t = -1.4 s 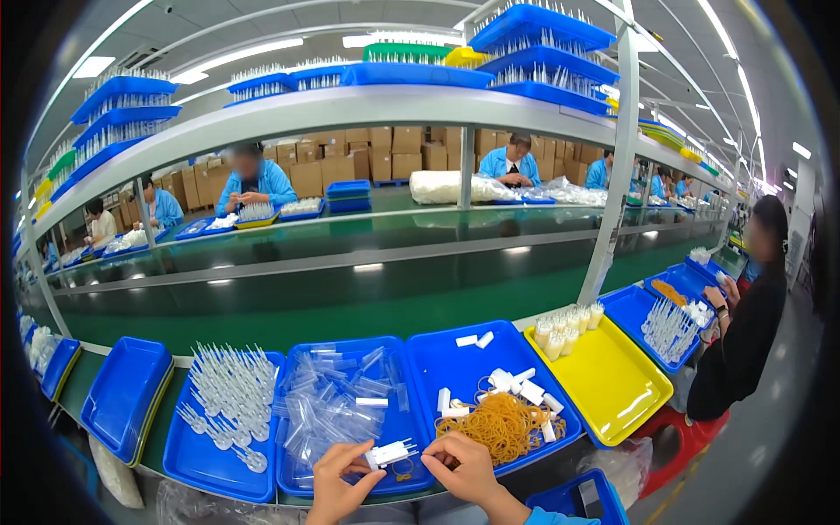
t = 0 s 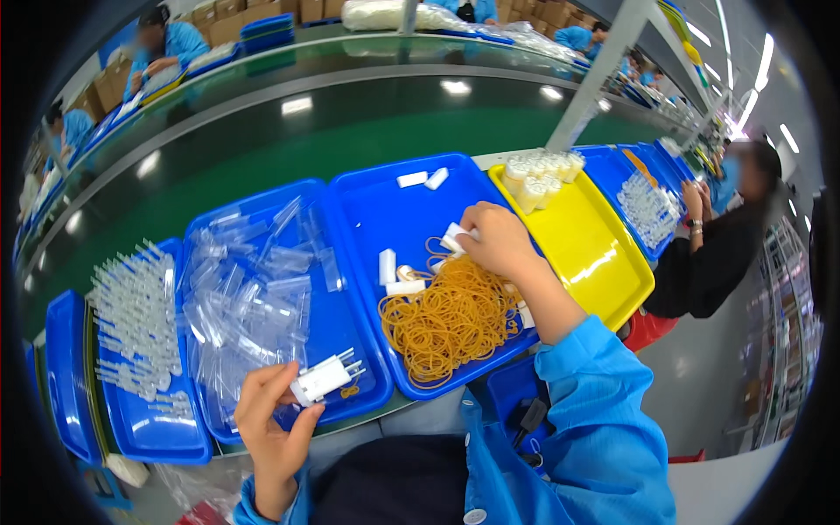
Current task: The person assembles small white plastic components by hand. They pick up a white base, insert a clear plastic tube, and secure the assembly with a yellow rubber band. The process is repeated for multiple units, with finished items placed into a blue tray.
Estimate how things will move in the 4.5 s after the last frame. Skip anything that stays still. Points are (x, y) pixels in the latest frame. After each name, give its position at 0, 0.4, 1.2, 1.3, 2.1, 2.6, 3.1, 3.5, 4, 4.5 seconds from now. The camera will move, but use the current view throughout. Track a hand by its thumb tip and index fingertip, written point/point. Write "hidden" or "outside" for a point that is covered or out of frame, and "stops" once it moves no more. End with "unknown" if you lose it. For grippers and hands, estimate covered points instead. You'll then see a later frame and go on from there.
white pronged base assembly: (323, 379) (335, 382) (349, 392) (351, 392) (349, 393) (352, 393) (363, 399) (343, 387) (334, 387) (348, 389)
small white plastic sleeve: hidden (475, 239) (408, 355) (403, 357) (431, 365) (404, 371) (369, 397) (351, 389) (345, 392) (360, 396)
small white plastic sleeve: (387, 266) (387, 266) (387, 266) (387, 266) (387, 266) (387, 266) (387, 266) (387, 266) (427, 237) (406, 360)
left hand: (319, 407)/(294, 365) (327, 410)/(305, 370) (345, 418)/(318, 379) (345, 418)/(322, 379) (346, 419)/(318, 385) (351, 421)/(323, 385) (370, 423)/(342, 381) (338, 413)/(320, 380) (334, 413)/(306, 368) (343, 415)/(314, 371)
right hand: (461, 237)/(469, 232) (483, 241)/(480, 228) (425, 357)/(417, 336) (426, 360)/(414, 342) (447, 347)/(452, 342) (423, 365)/(412, 347) (389, 398)/(383, 389) (397, 254)/(395, 244) (430, 229)/(427, 215) (420, 355)/(420, 343)

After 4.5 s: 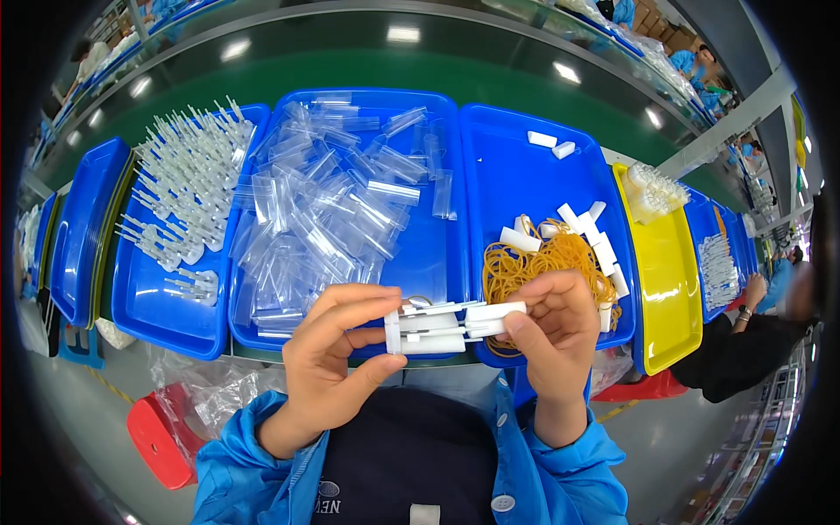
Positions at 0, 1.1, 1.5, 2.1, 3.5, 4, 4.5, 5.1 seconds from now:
white pronged base assembly: (424, 331) (342, 364) (194, 383) (355, 299) (430, 325) (436, 332) (444, 343) (427, 316)
small white plastic sleeve: (570, 218) (570, 218) (570, 218) (570, 218) (511, 309) (499, 331) (457, 345) (431, 319)
left hand: (404, 357)/(394, 299) (341, 411)/(239, 359) (220, 397)/(110, 358) (340, 346)/(303, 275) (415, 360)/(405, 304) (423, 363)/(417, 307) (431, 373)/(432, 316) (406, 348)/(403, 297)
right hand: (511, 318)/(518, 304) (538, 375)/(575, 335) (569, 477)/(599, 505) (590, 214)/(592, 197) (531, 321)/(531, 302) (517, 344)/(514, 318) (478, 367)/(477, 345) (604, 222)/(605, 212)

